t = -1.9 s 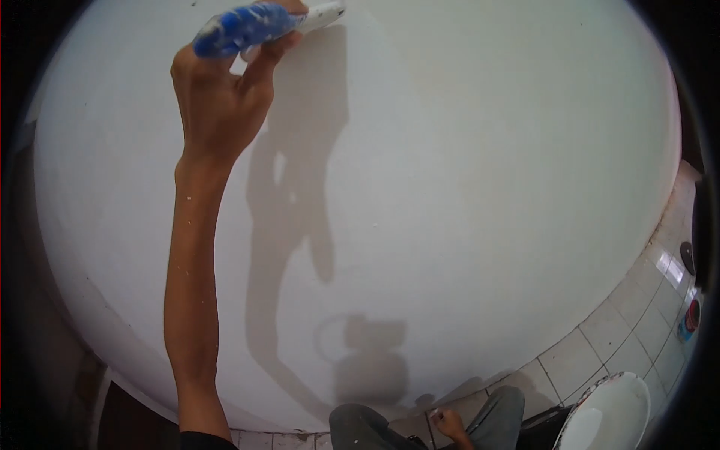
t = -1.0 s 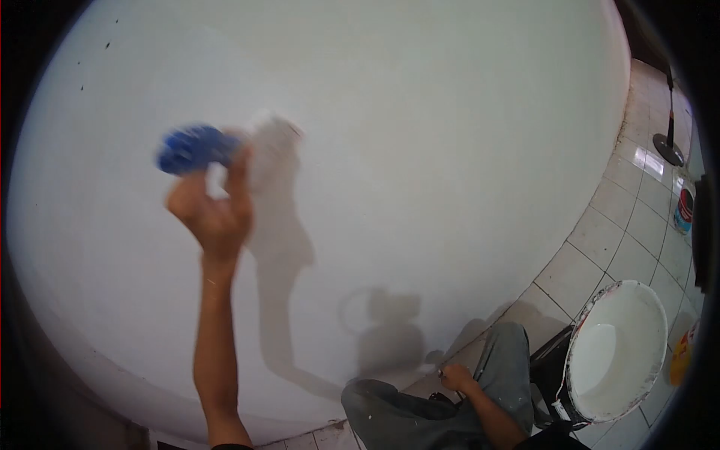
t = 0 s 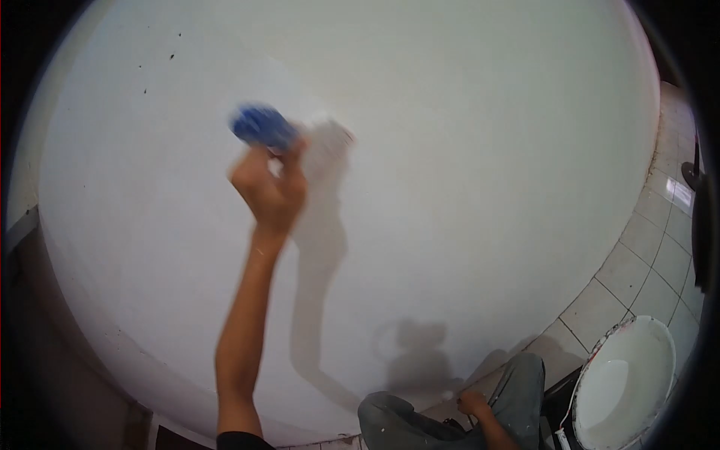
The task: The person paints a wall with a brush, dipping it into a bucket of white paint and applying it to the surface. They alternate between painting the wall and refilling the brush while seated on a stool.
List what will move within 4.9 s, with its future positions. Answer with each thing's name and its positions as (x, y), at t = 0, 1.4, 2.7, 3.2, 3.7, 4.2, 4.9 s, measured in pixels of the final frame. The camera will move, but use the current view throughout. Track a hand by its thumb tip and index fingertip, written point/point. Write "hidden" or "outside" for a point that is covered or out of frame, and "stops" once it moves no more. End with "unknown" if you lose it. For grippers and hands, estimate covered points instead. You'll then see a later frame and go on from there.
blue-handled paintbrush: (292, 137) (466, 325) (444, 304) (479, 355) (486, 365) (488, 366) (482, 371)
left hand: (303, 139)/(295, 137) (469, 330)/(473, 325) (448, 308)/(451, 310) (481, 358)/(483, 360) (487, 373)/(489, 371) (490, 374)/(492, 372) (479, 379)/(483, 376)

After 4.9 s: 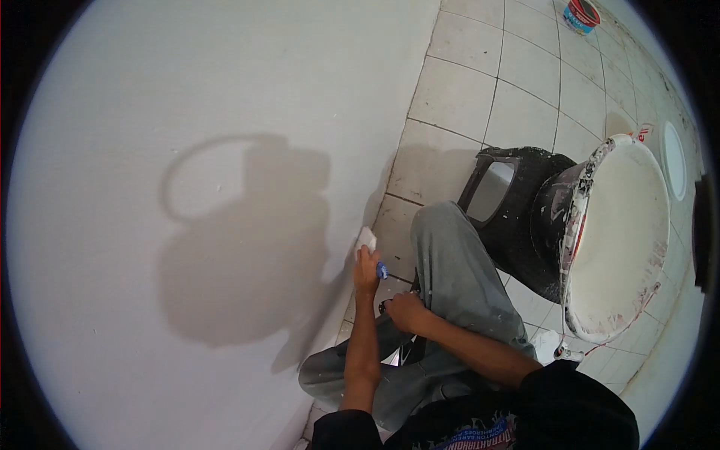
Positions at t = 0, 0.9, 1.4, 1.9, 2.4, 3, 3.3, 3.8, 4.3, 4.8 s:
blue-handled paintbrush: (370, 250) (356, 276) (364, 261) (367, 256) (357, 276) (245, 439) (263, 411) (292, 365) (355, 320) (347, 311)
black plastic stool: (512, 211) (512, 211) (512, 211) (512, 211) (512, 211) (512, 211) (512, 211) (512, 211) (512, 211) (526, 228)
left hand: (375, 261)/(376, 254) (371, 289)/(371, 285) (369, 269)/(371, 266) (370, 268)/(373, 261) (361, 286)/(362, 279) (243, 437)/(250, 435) unknown
right hand: (396, 317)/(395, 310) (394, 314)/(393, 307) (399, 314)/(398, 305) (402, 311)/(401, 304) (397, 315)/(395, 305) (401, 312)/(400, 305) (408, 313)/(410, 304) (391, 335)/(381, 330) (532, 327)/(530, 319) (548, 302)/(530, 290)

